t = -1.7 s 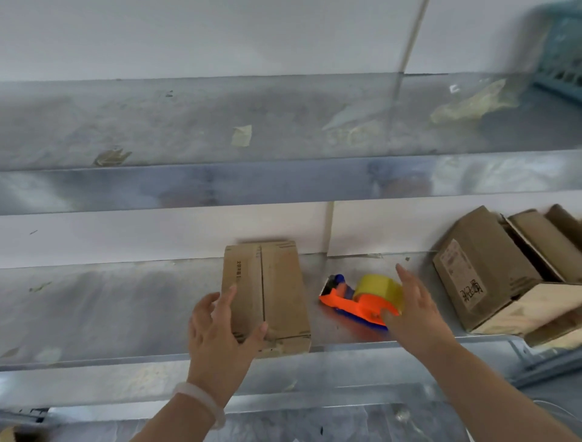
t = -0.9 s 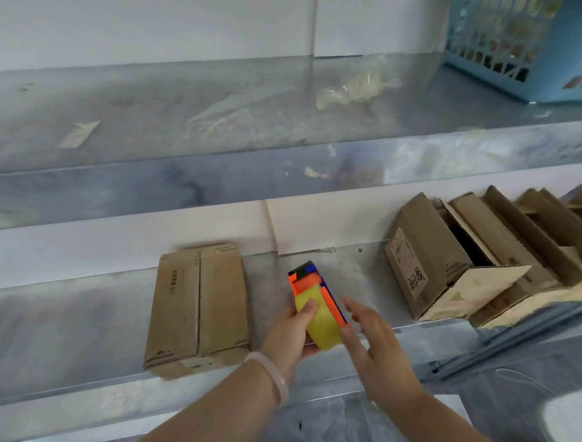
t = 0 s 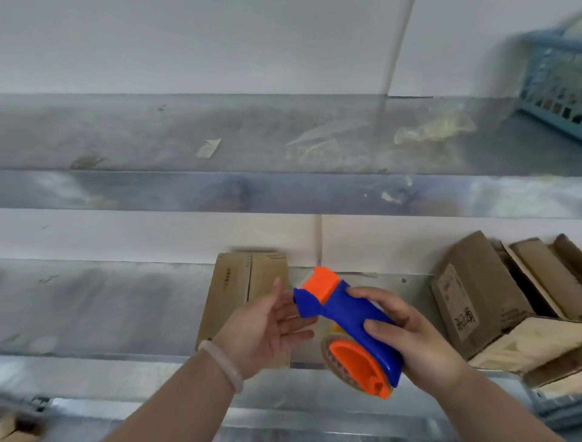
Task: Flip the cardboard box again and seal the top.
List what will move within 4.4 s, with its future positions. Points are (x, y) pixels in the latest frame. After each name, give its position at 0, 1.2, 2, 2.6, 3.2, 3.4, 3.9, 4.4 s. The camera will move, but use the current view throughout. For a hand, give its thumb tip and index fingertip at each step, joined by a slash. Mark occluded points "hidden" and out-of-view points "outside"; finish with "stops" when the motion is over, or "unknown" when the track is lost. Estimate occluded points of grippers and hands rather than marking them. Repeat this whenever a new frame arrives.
orange and blue tape dispenser: (352, 334) (323, 347) (321, 342) (353, 350) (373, 304) (364, 302) (341, 320) (341, 320)
left hand: (287, 283)/(309, 299) (179, 340)/(187, 350) (254, 348)/(259, 331) (253, 346)/(260, 332) (253, 345)/(260, 334) (253, 346)/(260, 335) (251, 348)/(259, 337) (247, 346)/(256, 333)
right hand: (360, 328)/(350, 294) (324, 363)/(305, 324) (323, 359)/(306, 321) (345, 364)/(324, 325) (363, 314)/(351, 280) (372, 344)/(351, 303) (321, 353)/(314, 319) (296, 324)/(292, 314)

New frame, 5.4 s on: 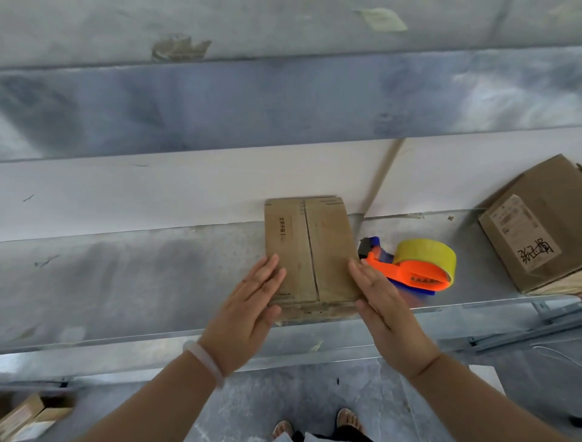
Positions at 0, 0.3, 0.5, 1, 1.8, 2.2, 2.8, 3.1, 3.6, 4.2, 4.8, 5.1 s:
closed cardboard box with green print: (311, 257) (311, 257) (311, 257) (312, 255) (286, 289) (286, 289) (283, 287) (286, 287) (284, 285) (282, 284) (281, 285) (285, 289)
left hand: (282, 303)/(282, 265) (306, 281)/(277, 252) (295, 276)/(275, 253) (282, 276)/(269, 257) (236, 275)/(226, 263) (229, 274)/(227, 250) (228, 268)/(228, 244) (244, 269)/(232, 238) (279, 280)/(280, 240) (246, 264)/(225, 229) (236, 270)/(232, 238) (235, 282)/(230, 263)
right hand: (356, 299)/(348, 265) (319, 283)/(359, 251) (337, 282)/(362, 253) (354, 278)/(355, 256) (348, 267)/(364, 248) (330, 276)/(343, 238) (329, 274)/(343, 238) (325, 272)/(343, 236) (294, 284)/(299, 239) (316, 266)/(334, 228) (322, 264)/(342, 235) (329, 273)/(336, 242)

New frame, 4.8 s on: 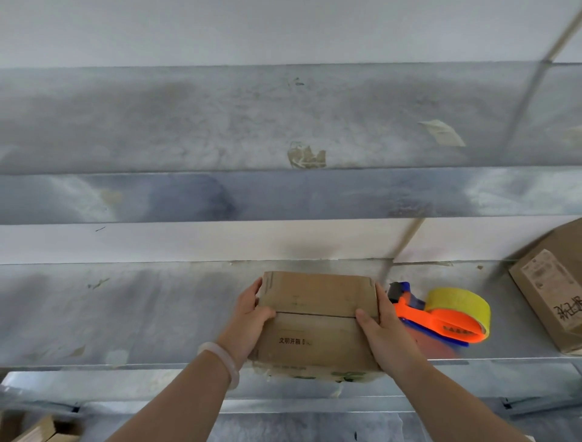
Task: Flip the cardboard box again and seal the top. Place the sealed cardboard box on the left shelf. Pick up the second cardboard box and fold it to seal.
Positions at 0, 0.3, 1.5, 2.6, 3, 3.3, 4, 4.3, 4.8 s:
closed cardboard box with green print: (317, 324) (322, 329) outside outside outside outside hidden hidden hidden
left hand: (275, 306)/(273, 275) (275, 319)/(270, 299) outside outside outside outside outside outside outside
right hand: (356, 306)/(374, 279) (363, 315)/(370, 286) outside outside outside outside outside outside outside

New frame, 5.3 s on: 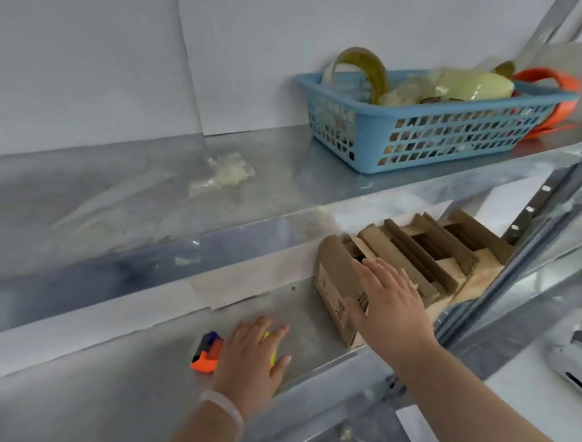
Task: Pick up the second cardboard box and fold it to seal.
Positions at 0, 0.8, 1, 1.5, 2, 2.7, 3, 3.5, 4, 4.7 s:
cardboard box with white label: (350, 290) (342, 313) (348, 315) (353, 314) (339, 309) (326, 306) (317, 304) (315, 298) (313, 297) (267, 341)
open cardboard box with red print: (406, 272) (406, 272) (406, 272) (384, 275) (378, 277) (388, 279) stops
left hand: (287, 367)/(285, 337) (288, 319)/(267, 277) (307, 310)/(284, 265) (328, 295)/(305, 260) (298, 289)/(293, 276) (276, 288)/(276, 297) (271, 295)/(288, 288) (295, 318)/(281, 273) (279, 301)/(271, 264) (229, 339)/(205, 335)
right hand: (345, 291)/(353, 256) (352, 330)/(339, 321) (368, 328)/(349, 310) (402, 281)/(391, 267) (391, 281)/(382, 253) (358, 295)/(360, 263) (354, 287)/(348, 262) (336, 322)/(329, 300) (328, 298)/(327, 252) (319, 305)/(312, 272)

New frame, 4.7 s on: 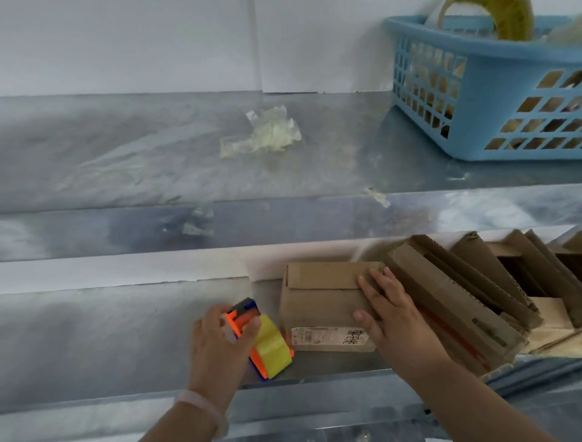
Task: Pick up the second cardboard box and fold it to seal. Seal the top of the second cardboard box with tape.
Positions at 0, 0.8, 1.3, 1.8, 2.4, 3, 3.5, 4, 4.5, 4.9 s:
orange and blue tape dispenser: (259, 339) (153, 357) (243, 361) (365, 320) (328, 305) (290, 290) (280, 302) (285, 300) (317, 301) (290, 307)
left hand: (255, 317)/(234, 305) (157, 360)/(154, 335) (215, 349)/(247, 316) (240, 300)/(234, 258) (258, 315)/(255, 284) (262, 312)/(271, 291) (248, 264)/(260, 272) (250, 280)/(255, 279) (238, 282)/(244, 278) (214, 289)/(219, 289)
right hand: (358, 311)/(359, 271) (305, 308)/(308, 261) (293, 307)/(256, 310) (388, 276)/(364, 251) (351, 267)/(337, 236) (308, 265)/(295, 239) (304, 280)/(284, 249) (303, 280)/(283, 250) (335, 280)/(309, 249) (295, 287)/(276, 255)

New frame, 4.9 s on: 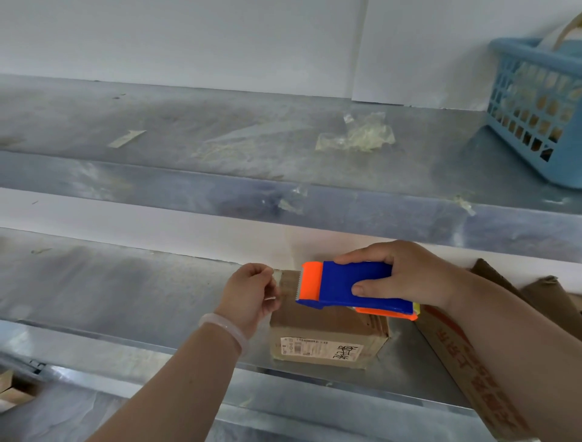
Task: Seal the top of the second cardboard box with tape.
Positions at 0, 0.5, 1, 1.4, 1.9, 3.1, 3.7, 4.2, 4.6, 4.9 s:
orange and blue tape dispenser: (358, 289) (345, 290) (345, 290) (354, 290) (378, 289) (385, 312) (385, 313) (387, 314) (386, 315) (424, 319)
cardboard box with white label: (328, 324) (328, 324) (328, 324) (328, 324) (334, 319) (302, 330) (308, 327) (312, 324) stops
left hand: (268, 273)/(272, 274) (271, 288)/(276, 295) (285, 267)/(287, 265) (291, 273)/(290, 264) (292, 276)/(294, 262) (301, 320)/(311, 287) (326, 333)/(316, 277) (317, 293)/(310, 270) stops
right hand: (347, 285)/(334, 252) (329, 284)/(316, 259) (326, 283)/(315, 260) (343, 286)/(328, 257) (371, 286)/(360, 254) (374, 306)/(368, 274) (377, 308)/(371, 274) (380, 309)/(372, 276) (384, 311)/(373, 278) (422, 313)/(407, 278)

